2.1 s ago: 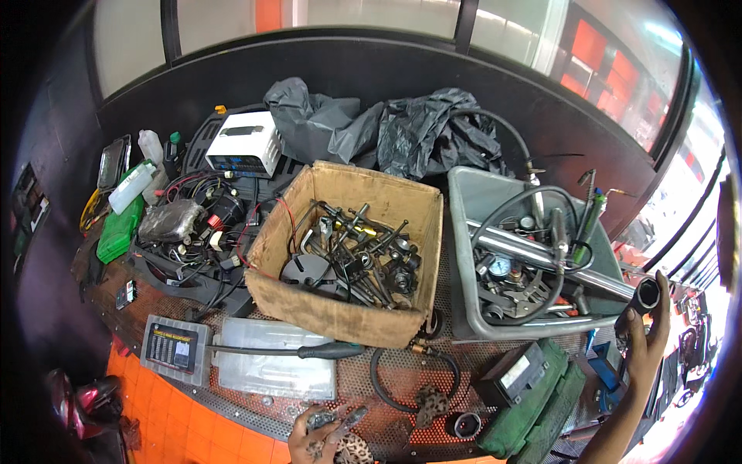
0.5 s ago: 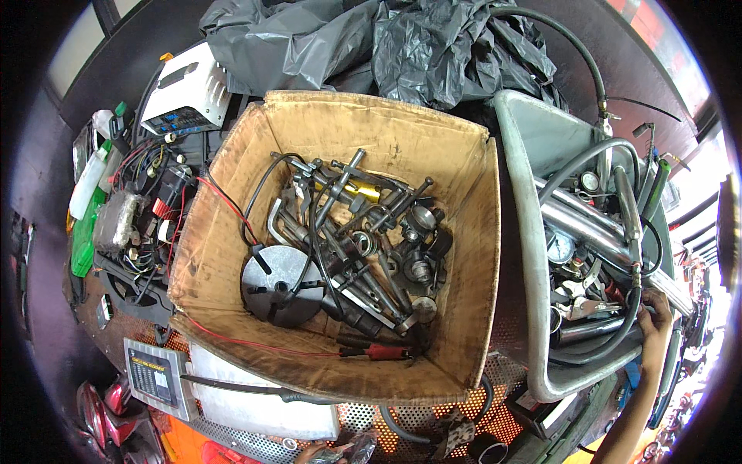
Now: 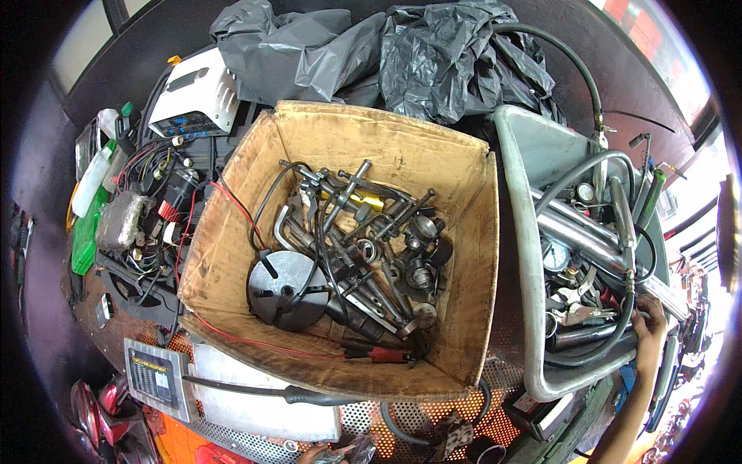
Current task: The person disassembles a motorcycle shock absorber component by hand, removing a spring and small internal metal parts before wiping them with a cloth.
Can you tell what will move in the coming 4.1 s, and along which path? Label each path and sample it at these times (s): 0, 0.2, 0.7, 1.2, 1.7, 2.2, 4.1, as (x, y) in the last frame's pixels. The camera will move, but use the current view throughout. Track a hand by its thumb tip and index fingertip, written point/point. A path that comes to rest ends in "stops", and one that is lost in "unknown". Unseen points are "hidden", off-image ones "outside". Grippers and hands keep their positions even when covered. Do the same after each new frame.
clear plastic packet of ring seals: (350, 450) (348, 452) (321, 444) outside outside outside hidden
left hand: (336, 447)/(334, 439) (335, 452)/(333, 444) (325, 458)/(316, 444) outside outside outside unknown
right hand: (634, 316)/(637, 302) (633, 319)/(637, 304) (638, 356)/(662, 337) outside outside outside unknown

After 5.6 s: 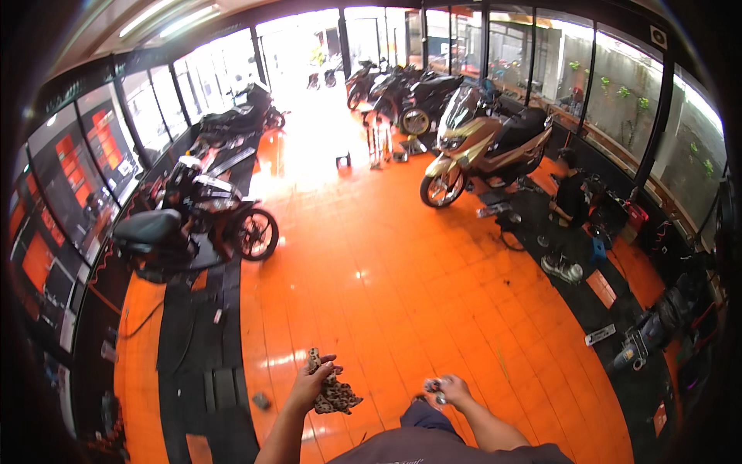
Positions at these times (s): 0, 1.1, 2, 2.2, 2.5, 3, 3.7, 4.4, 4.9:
leopard-print rag: (334, 392) (302, 188) (288, 170) (281, 136) (290, 119) (306, 86) (339, 77) (365, 77) (382, 77)
clear plastic packet of ring seals: (436, 390) (374, 189) (358, 135) (355, 129) (353, 124) hidden hidden hidden hidden
left hand: (329, 363)/(332, 357) (298, 180)/(298, 185) (286, 166)/(287, 168) (280, 133)/(280, 135) (284, 117)/(288, 117) (300, 85)/(308, 86) (332, 75)/(336, 78) (356, 75)/(357, 76) (375, 73)/(378, 73)
right hand: (439, 384)/(443, 379) (375, 180)/(376, 181) (360, 127)/(360, 129) (351, 126)/(351, 130) (317, 134)/(321, 138) (305, 87)/(307, 83) (342, 75)/(341, 76) (355, 99)/(354, 102) (384, 76)/(383, 79)

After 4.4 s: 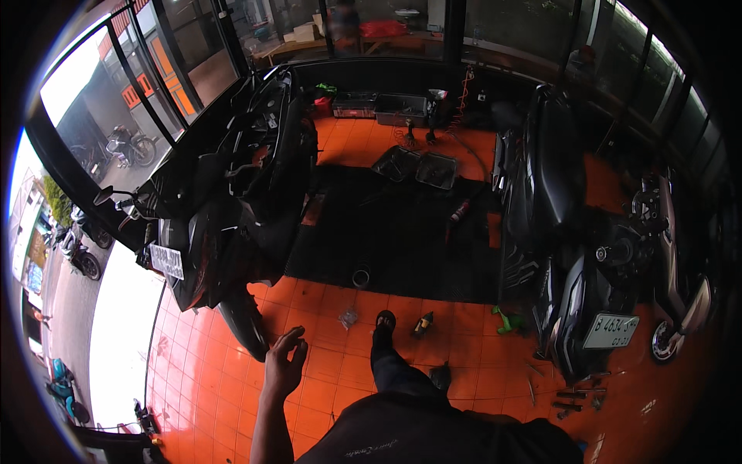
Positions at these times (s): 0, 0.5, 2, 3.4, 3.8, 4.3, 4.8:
leopard-print rag: (407, 315) (366, 194) (339, 69) (375, 104) (368, 107) (360, 115) (359, 118)
short metal socket tube: hidden hidden hidden (405, 110) (368, 108) (364, 118) (363, 119)
left hand: (304, 345)/(300, 330) (347, 206)/(333, 182) (340, 67)/(341, 69) (378, 103)/(378, 107) (370, 107)/(371, 108) (365, 118)/(364, 119) (366, 119)/(365, 123)
right hand: (445, 405)/(446, 407) (373, 176)/(364, 193) (369, 73)/(373, 78) (407, 109)/(408, 110) (371, 107)/(370, 111) (364, 116)/(364, 120) (368, 123)/(364, 125)

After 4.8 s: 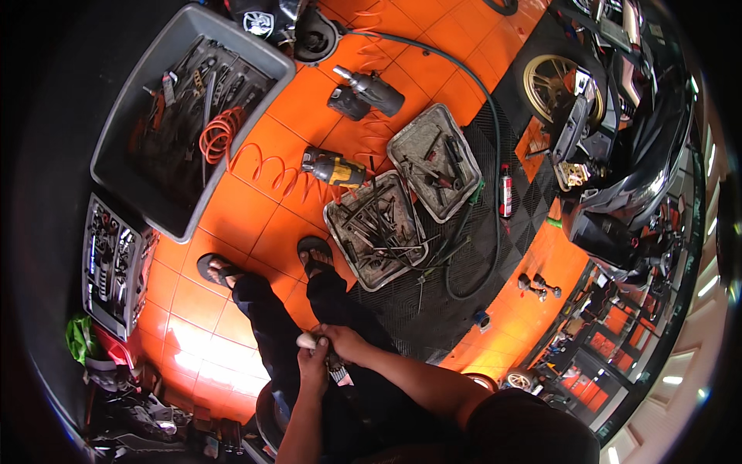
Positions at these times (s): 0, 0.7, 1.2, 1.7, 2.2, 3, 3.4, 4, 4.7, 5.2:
leopard-print rag: (336, 365) (337, 364) (353, 380) (383, 360) (377, 363) (496, 348) (513, 392) (592, 386) (606, 347) (602, 344)
short metal socket tube: (307, 341) (321, 362) (326, 362) (366, 335) (361, 329) hidden hidden hidden (608, 342) (605, 340)
green-handled hammer: (444, 259) (444, 259) (444, 259) (444, 259) (447, 254) (498, 348) (549, 372) (591, 388) (570, 378) (562, 374)
left hand: (323, 340)/(324, 334) (305, 334)/(333, 342) (342, 354)/(340, 351) (379, 331)/(376, 336) (367, 329)/(369, 339) (503, 310)/(502, 323) (527, 363)/(517, 368) (607, 366)/(599, 371) (613, 334)/(608, 342) (608, 335)/(605, 338)
right hand: (324, 326)/(319, 334) (333, 387)/(340, 356) (388, 357)/(392, 345) (398, 319)/(400, 308) (423, 272)/(429, 271) (468, 355)/(464, 360) (525, 387)/(519, 375) (580, 381)/(577, 380) (508, 387)/(500, 390) (549, 373)/(549, 374)

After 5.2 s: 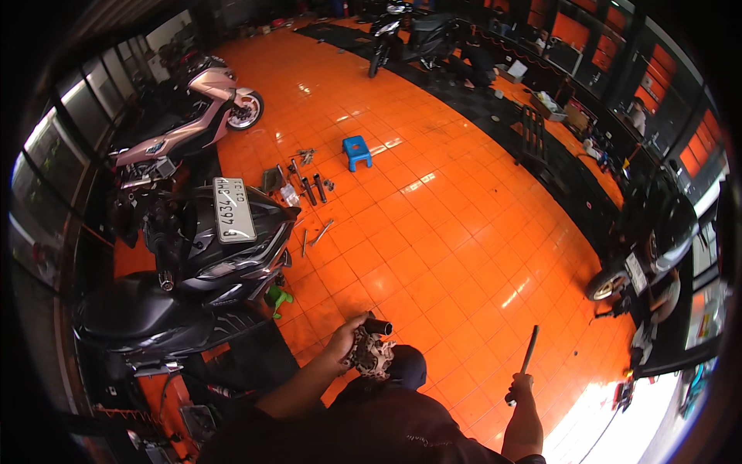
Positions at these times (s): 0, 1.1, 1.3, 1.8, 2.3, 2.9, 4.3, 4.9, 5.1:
leopard-print rag: (370, 354) (395, 150) (379, 145) (338, 121) (350, 142) hidden (339, 173) stops
short metal socket tube: (378, 327) (386, 144) (367, 142) (328, 118) (332, 150) hidden hidden (325, 165) (325, 165)
green-handled hammer: (524, 365) (463, 148) (428, 112) (345, 85) (303, 117) (310, 166) (307, 159) stops
left hand: (364, 317)/(377, 323) (376, 132)/(383, 136) (359, 132)/(365, 134) (317, 111)/(322, 116) (328, 138)/(332, 143) (332, 163)/(334, 166) (330, 193)/(330, 198) (325, 174)/(328, 177) (325, 169)/(329, 171)
right hand: (515, 376)/(516, 379) (471, 166)/(472, 168) (439, 126)/(440, 127) (354, 89)/(350, 90) (303, 126)/(304, 125) (310, 172)/(313, 170) (331, 176)/(330, 179) (326, 176)/(327, 179) (326, 170)/(328, 173)

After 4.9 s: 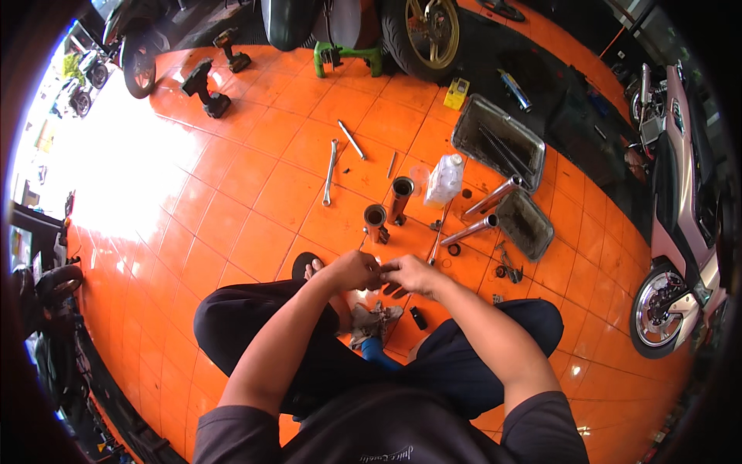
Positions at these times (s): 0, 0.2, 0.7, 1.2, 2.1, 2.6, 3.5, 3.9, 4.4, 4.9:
clear plastic packet of ring seals: (381, 276) (385, 290) (406, 275) (401, 274) (406, 282) (414, 281) (398, 280) (395, 280) (403, 287) (378, 281)
left hand: (382, 275)/(375, 277) (386, 286)/(376, 291) (403, 265)/(406, 275) (397, 265)/(392, 270) (395, 279)/(391, 280) (405, 284)/(407, 275) (388, 248)/(397, 270) (394, 250)/(399, 272) (409, 280)/(389, 278) (388, 263)/(380, 273)
right hand: (381, 276)/(377, 275) (386, 290)/(381, 287) (405, 271)/(406, 275) (399, 269)/(398, 274) (405, 276)/(406, 285) (424, 270)/(416, 266) (412, 278)/(409, 268) (410, 277)/(408, 269) (405, 278)/(401, 286) (387, 283)/(383, 277)

